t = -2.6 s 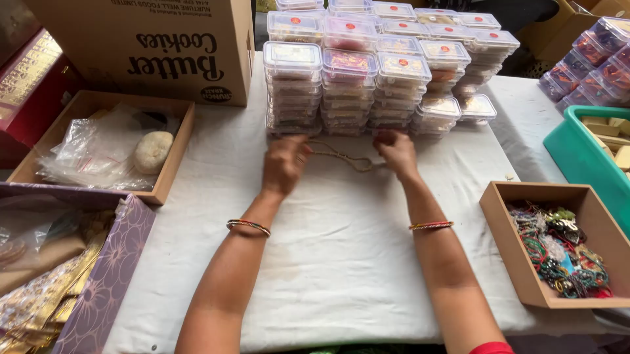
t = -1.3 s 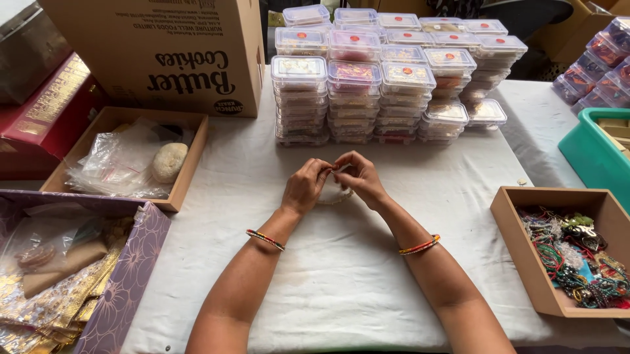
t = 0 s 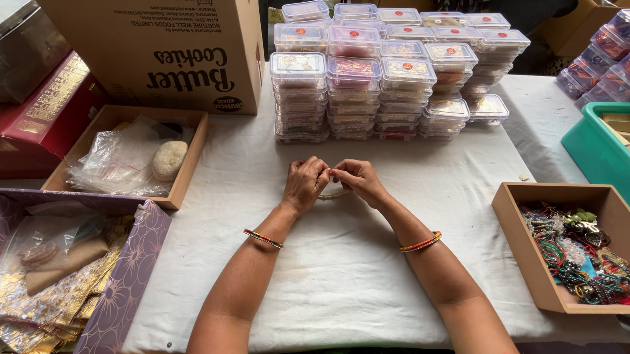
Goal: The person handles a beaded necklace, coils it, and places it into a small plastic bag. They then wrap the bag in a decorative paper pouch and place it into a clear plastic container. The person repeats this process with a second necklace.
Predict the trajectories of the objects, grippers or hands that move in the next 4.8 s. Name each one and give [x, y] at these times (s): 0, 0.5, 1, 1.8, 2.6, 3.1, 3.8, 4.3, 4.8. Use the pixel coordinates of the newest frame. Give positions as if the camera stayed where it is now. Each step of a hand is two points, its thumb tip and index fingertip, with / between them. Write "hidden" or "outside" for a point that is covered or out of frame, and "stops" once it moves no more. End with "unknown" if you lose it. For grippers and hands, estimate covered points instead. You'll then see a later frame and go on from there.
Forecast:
cream beaded necklace: [333, 196] [333, 196] [332, 195] [333, 196] [340, 157] [353, 163] [345, 169] [339, 168] [358, 174]
left hand: [329, 170]/[325, 175] [329, 170]/[327, 173] [329, 169]/[328, 173] [327, 168]/[326, 173] [299, 165]/[292, 157] [289, 166]/[285, 165] [334, 181]/[327, 158] [292, 166]/[286, 156] [277, 164]/[280, 164]
right hand: [334, 171]/[332, 174] [334, 175]/[335, 173] [334, 176]/[334, 172] [333, 174]/[332, 174] [377, 172]/[378, 153] [420, 159]/[418, 151] [369, 161]/[368, 162] [389, 174]/[387, 169] [412, 165]/[414, 155]

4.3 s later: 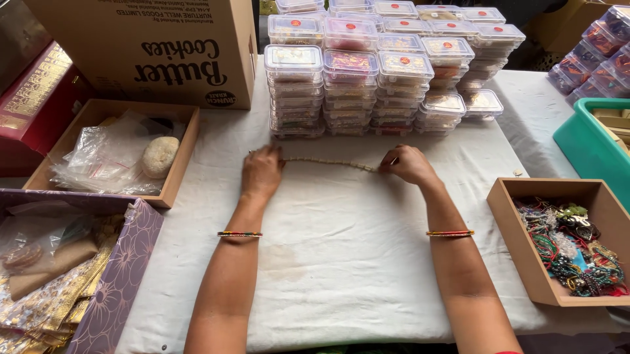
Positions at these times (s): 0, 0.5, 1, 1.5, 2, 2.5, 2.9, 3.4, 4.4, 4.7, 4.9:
cream beaded necklace: [335, 163] [354, 169] [350, 188] [340, 166] [322, 163] [372, 168] [367, 170] stops
left hand: [288, 161]/[282, 151] [272, 160]/[275, 160] [267, 161]/[277, 156] [265, 156]/[268, 151] [276, 159]/[279, 158] [308, 161]/[314, 157] [302, 146]/[309, 140] [300, 148]/[303, 139] [310, 158]/[316, 167] [311, 152]/[320, 166] [311, 153]/[321, 163]
right hand: [384, 170]/[382, 164] [407, 161]/[409, 151] [318, 227]/[338, 203] [404, 179]/[405, 173] [328, 180]/[328, 158] [320, 154]/[321, 154] [311, 163]/[311, 161] [309, 175]/[305, 163] [317, 160]/[322, 155] [321, 155]/[322, 157] [322, 157]/[319, 153]

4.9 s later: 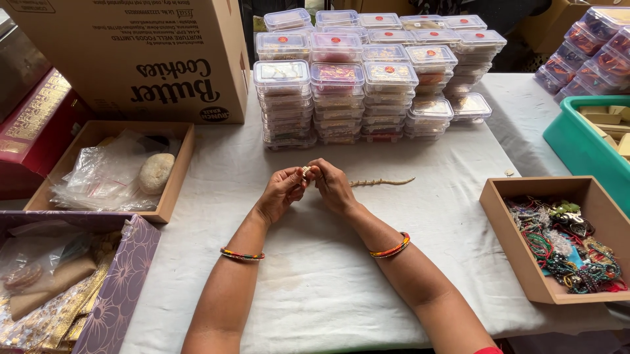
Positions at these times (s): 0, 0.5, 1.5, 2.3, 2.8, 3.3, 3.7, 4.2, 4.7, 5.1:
cream beaded necklace: [356, 183] [291, 176] [299, 175] [296, 168] [289, 163] [289, 164] [300, 173] [299, 176] [297, 173] [301, 180]
left hand: [299, 167]/[310, 176] [274, 157]/[282, 153] [295, 171]/[299, 173] [290, 164]/[303, 166] [285, 161]/[294, 158] [293, 169]/[290, 166] [299, 169]/[300, 177] [296, 175]/[302, 179] [290, 169]/[296, 177] [295, 173]/[298, 180]
right hand: [310, 170]/[308, 167] [300, 185]/[304, 177] [301, 176]/[302, 165] [306, 174]/[304, 160] [304, 184]/[302, 177] [303, 187]/[298, 184] [306, 173]/[305, 171] [312, 168]/[310, 164] [307, 173]/[309, 167] [307, 174]/[309, 170]

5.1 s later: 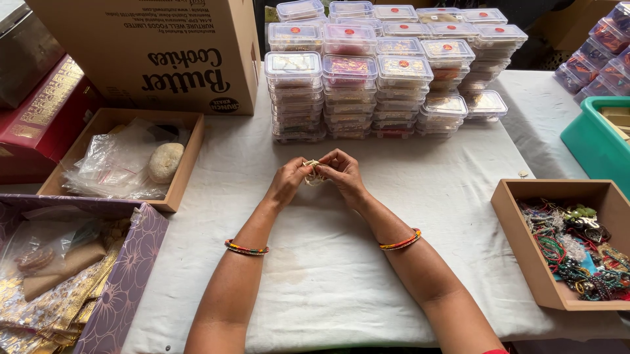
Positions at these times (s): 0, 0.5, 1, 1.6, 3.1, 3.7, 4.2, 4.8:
left hand: [307, 164]/[309, 172] [305, 165]/[313, 167] [304, 167]/[310, 172] [304, 169]/[306, 169] [310, 162]/[310, 150] [308, 163]/[314, 152] stops

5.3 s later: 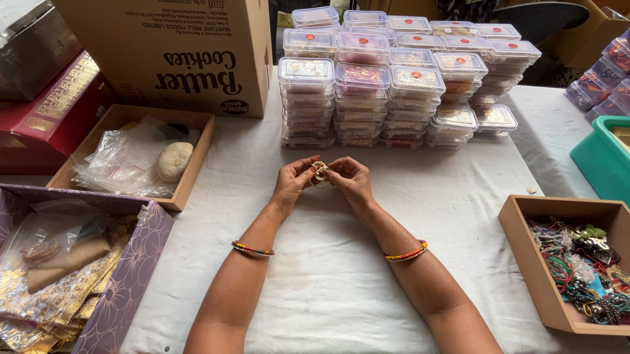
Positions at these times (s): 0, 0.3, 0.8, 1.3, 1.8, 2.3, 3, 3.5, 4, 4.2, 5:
cream beaded necklace: [319, 171] [327, 170] [320, 169] [322, 175] [321, 176] [319, 178] [319, 173] [314, 169] [342, 165] [346, 167] [312, 176]
left hand: [316, 166]/[320, 158] [318, 177]/[320, 152] [309, 167]/[316, 161] [318, 172]/[321, 163] [321, 172]/[320, 163] [318, 169]/[320, 162] [312, 169]/[314, 163] [311, 164]/[312, 160] [318, 171]/[320, 166] [323, 174]/[322, 174] [313, 162]/[317, 156]
right hand: [327, 171]/[330, 166] [334, 165]/[336, 161] [328, 172]/[329, 167] [325, 175]/[327, 162] [324, 173]/[324, 167] [324, 173]/[327, 162] [337, 163]/[341, 160] [331, 167]/[336, 156] [353, 153]/[348, 154] [367, 149]/[361, 150] [311, 187]/[314, 182]

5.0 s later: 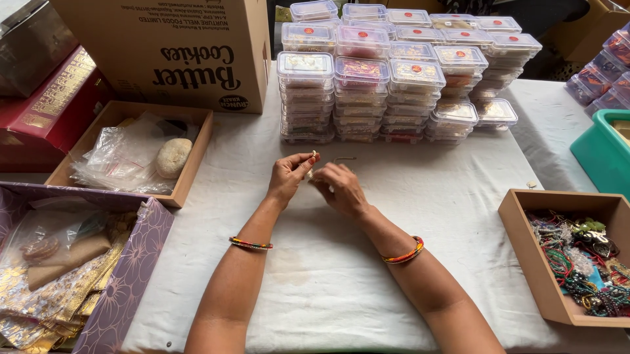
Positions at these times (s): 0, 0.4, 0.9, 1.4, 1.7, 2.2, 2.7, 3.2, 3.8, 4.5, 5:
cream beaded necklace: [313, 173] [325, 170] [318, 157] [320, 168] [322, 168] [323, 169] [315, 157] [319, 161] [317, 175] [316, 163] [310, 158]
left hand: [313, 159]/[318, 153] [319, 169]/[324, 173] [315, 159]/[322, 156] [314, 165]/[314, 164] [316, 166]/[317, 166] [315, 165]/[324, 170] [310, 156]/[319, 154] [317, 162]/[318, 159] [313, 167]/[319, 173] [310, 158]/[317, 166] [308, 157]/[313, 159]
right hand: [311, 184]/[314, 179] [329, 162]/[333, 153] [319, 175]/[320, 163] [323, 170]/[325, 169] [316, 173]/[323, 171] [331, 160]/[328, 159] [323, 165]/[326, 164] [322, 180]/[320, 174] [323, 169]/[324, 165] [323, 167]/[320, 158] [316, 182]/[312, 175]

